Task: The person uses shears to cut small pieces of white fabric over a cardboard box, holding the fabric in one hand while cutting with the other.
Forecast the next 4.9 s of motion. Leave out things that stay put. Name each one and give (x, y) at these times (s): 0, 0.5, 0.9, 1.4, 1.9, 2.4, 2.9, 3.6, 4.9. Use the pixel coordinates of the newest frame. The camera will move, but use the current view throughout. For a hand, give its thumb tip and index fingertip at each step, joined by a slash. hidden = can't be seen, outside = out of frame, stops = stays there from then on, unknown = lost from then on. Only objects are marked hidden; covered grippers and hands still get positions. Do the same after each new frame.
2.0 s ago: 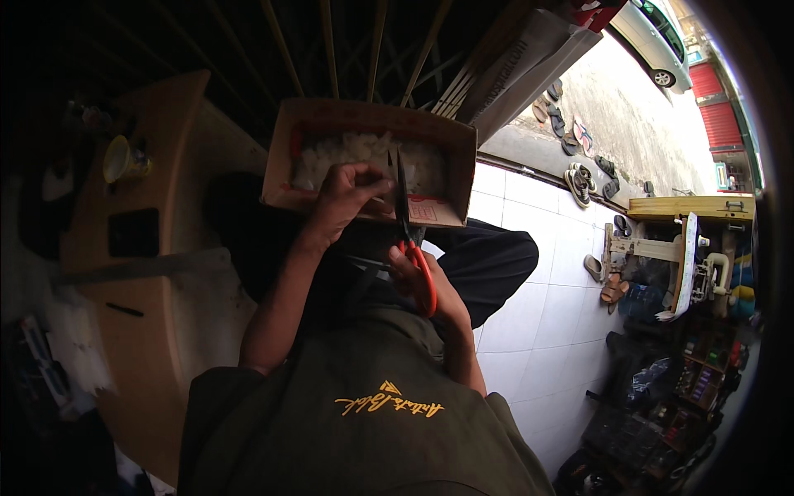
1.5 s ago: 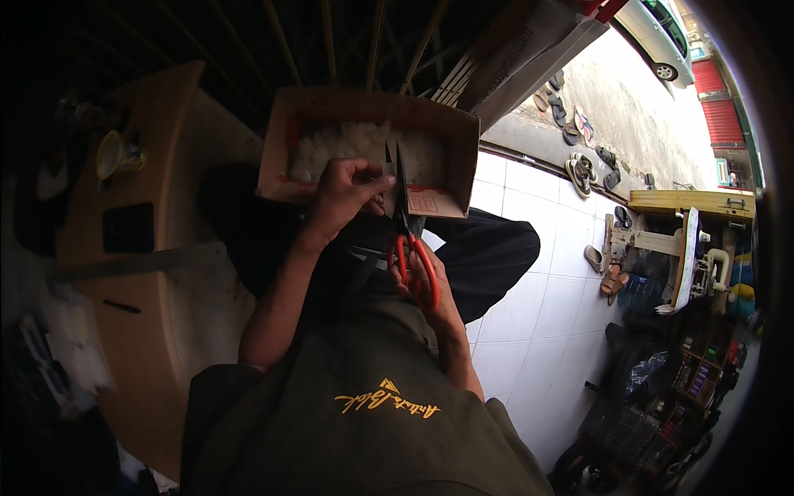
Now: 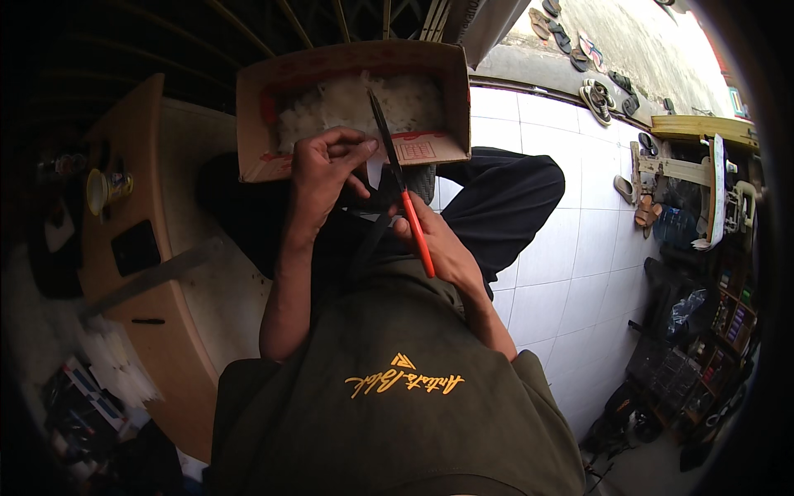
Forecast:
white fabric scrap: (376, 165) (354, 136) (364, 146) (357, 139) (375, 144) (363, 135) (376, 148) (378, 147) (369, 143)
left hand: (374, 144)/(374, 140) (349, 125)/(342, 115) (372, 143)/(364, 128) (354, 132)/(350, 124) (373, 146)/(374, 140) (358, 131)/(360, 126) (372, 147)/(371, 142) (374, 142)/(373, 136) (362, 141)/(363, 130)
right hand: (384, 224)/(397, 206) (384, 237)/(402, 196) (384, 231)/(398, 201) (395, 224)/(395, 215) (386, 224)/(401, 207) (389, 232)/(402, 207) (388, 216)/(410, 220) (388, 212)/(410, 221) (379, 230)/(400, 212)

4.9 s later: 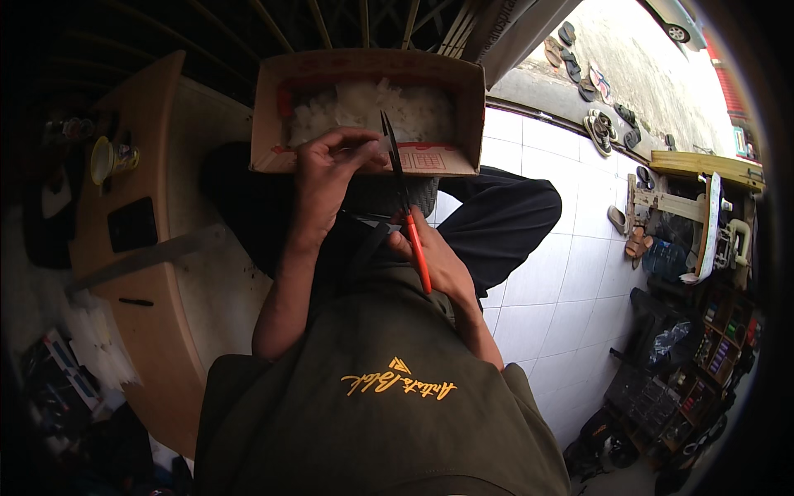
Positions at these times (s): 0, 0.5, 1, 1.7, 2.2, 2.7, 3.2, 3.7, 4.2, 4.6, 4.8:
orange-handled shears: (407, 206) (407, 206) (406, 211) (409, 208) (417, 216) (453, 217) (457, 215) (428, 202) (421, 200) stops
white fabric scrap: hidden hidden hidden hidden hidden (345, 119) (350, 112) (372, 141) (394, 148) (395, 141) (393, 135)
left hand: (377, 146)/(380, 135) (375, 146)/(374, 136) (383, 148)/(382, 139) (370, 141)/(369, 130) (364, 104)/(366, 93) (343, 119)/(341, 113) (349, 112)/(348, 103) (370, 153)/(374, 141) (385, 167)/(394, 154) (384, 153)/(391, 142) (383, 150)/(391, 141)
right hand: (383, 235)/(403, 220) (394, 219)/(405, 252) (383, 233)/(403, 227) (399, 212)/(407, 253) (407, 234)/(407, 233) (433, 233)/(435, 227) (446, 234)/(447, 234) (414, 218)/(426, 235) (403, 210)/(428, 237) (406, 210)/(410, 226) (402, 215)/(414, 217)

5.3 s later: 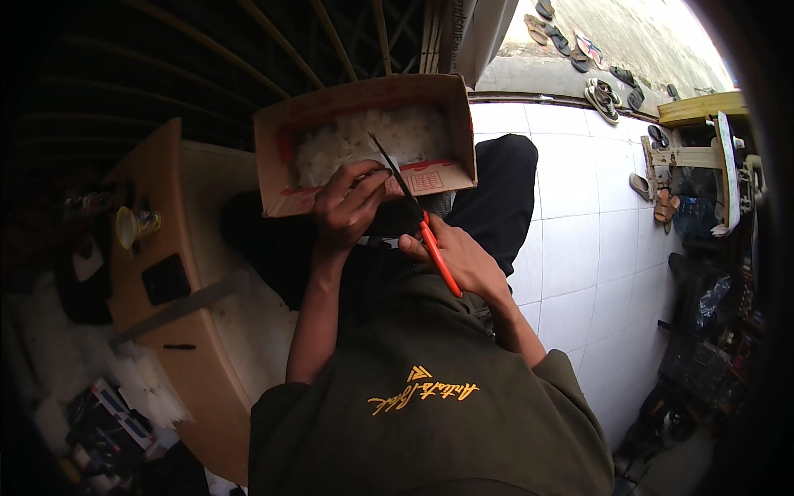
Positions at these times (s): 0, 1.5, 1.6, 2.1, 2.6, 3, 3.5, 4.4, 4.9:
orange-handled shears: (419, 218) (431, 229) (435, 226) (454, 215) (454, 216) (459, 216) (465, 216) (498, 219) (499, 214)
left hand: (382, 181)/(386, 172) (329, 161)/(330, 137) (318, 159)/(317, 135) (323, 158)/(329, 142) (323, 145)/(331, 138) (335, 138)/(336, 129) (362, 179)/(370, 144) (359, 137)/(356, 126) (358, 126)/(357, 120)
right hand: (401, 239)/(433, 242) (422, 243)/(423, 257) (427, 239)/(431, 254) (436, 229)/(450, 240) (436, 226)/(451, 242) (440, 223)/(452, 237) (442, 240)/(448, 231) (493, 232)/(482, 227) (508, 229)/(480, 226)

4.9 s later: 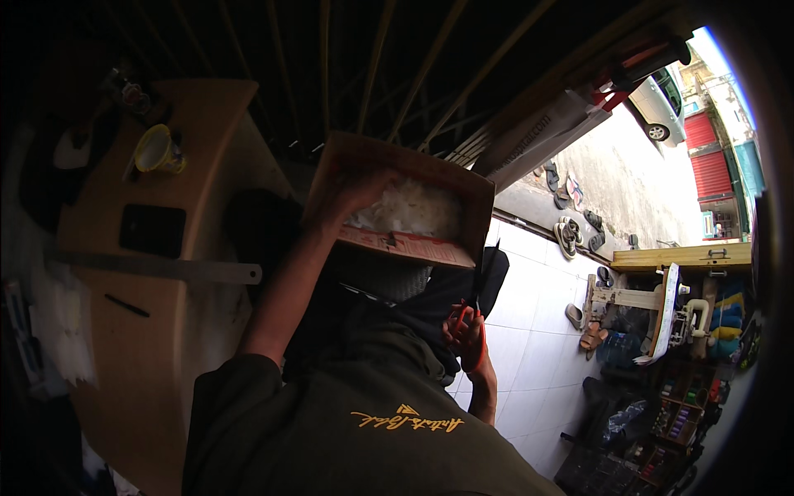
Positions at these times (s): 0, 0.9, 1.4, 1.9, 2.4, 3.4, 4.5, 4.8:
orange-handled shears: (475, 304) (440, 282) (431, 277) (429, 276) (428, 276) (430, 276) stops
white fabric scrap: hidden (423, 212) (430, 233) (423, 236) (429, 234) (429, 230) (433, 230) (437, 234)
left hand: (390, 189)/(391, 183) (423, 216)/(421, 205) (424, 236)/(425, 228) (419, 233)/(418, 225) (420, 231)/(421, 222) (422, 230)/(423, 222) (426, 230)/(424, 219) (430, 238)/(428, 225)
right hand: (482, 316)/(453, 309) (430, 301)/(433, 296) (418, 297)/(427, 296) (419, 293)/(425, 299) (414, 297)/(423, 288) (413, 297)/(425, 286) (421, 297)/(429, 285) (423, 290)/(426, 292)

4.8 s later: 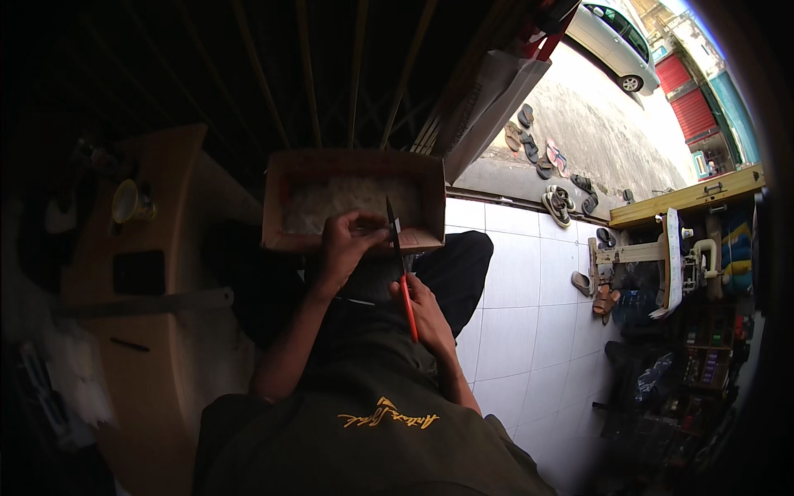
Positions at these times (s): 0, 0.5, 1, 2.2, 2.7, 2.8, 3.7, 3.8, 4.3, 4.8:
left hand: (386, 232)/(384, 220) (382, 224)/(380, 212) (386, 227)/(385, 217) (385, 224)/(382, 215) (367, 214)/(360, 200) (364, 212)/(357, 200) (352, 215)/(362, 196) (346, 196)/(354, 178) (348, 214)/(347, 194) (353, 204)/(347, 188)
right hand: (390, 285)/(399, 287) (388, 295)/(399, 286) (390, 284)/(401, 285) (387, 285)/(398, 297) (398, 278)/(387, 296) (397, 279)/(387, 296) (387, 288)/(389, 300) (387, 290)/(389, 299) stops

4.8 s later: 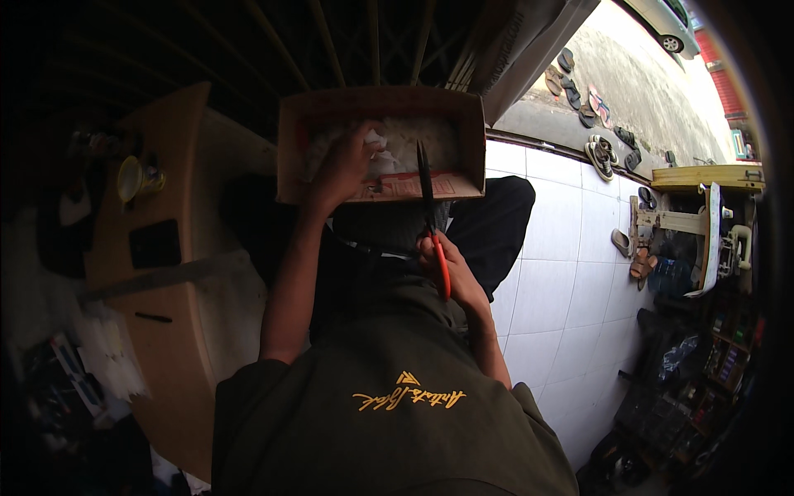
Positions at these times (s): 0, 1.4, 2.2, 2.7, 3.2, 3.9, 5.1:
white fabric scrap: (376, 140) (413, 164) (403, 152) (405, 167) (410, 159) (402, 158) (376, 166)
left hand: (382, 148)/(374, 131) (407, 163)/(406, 156) (399, 155)/(396, 147) (410, 173)/(411, 165) (405, 164)/(405, 152) (400, 162)/(399, 151) (374, 163)/(370, 152)

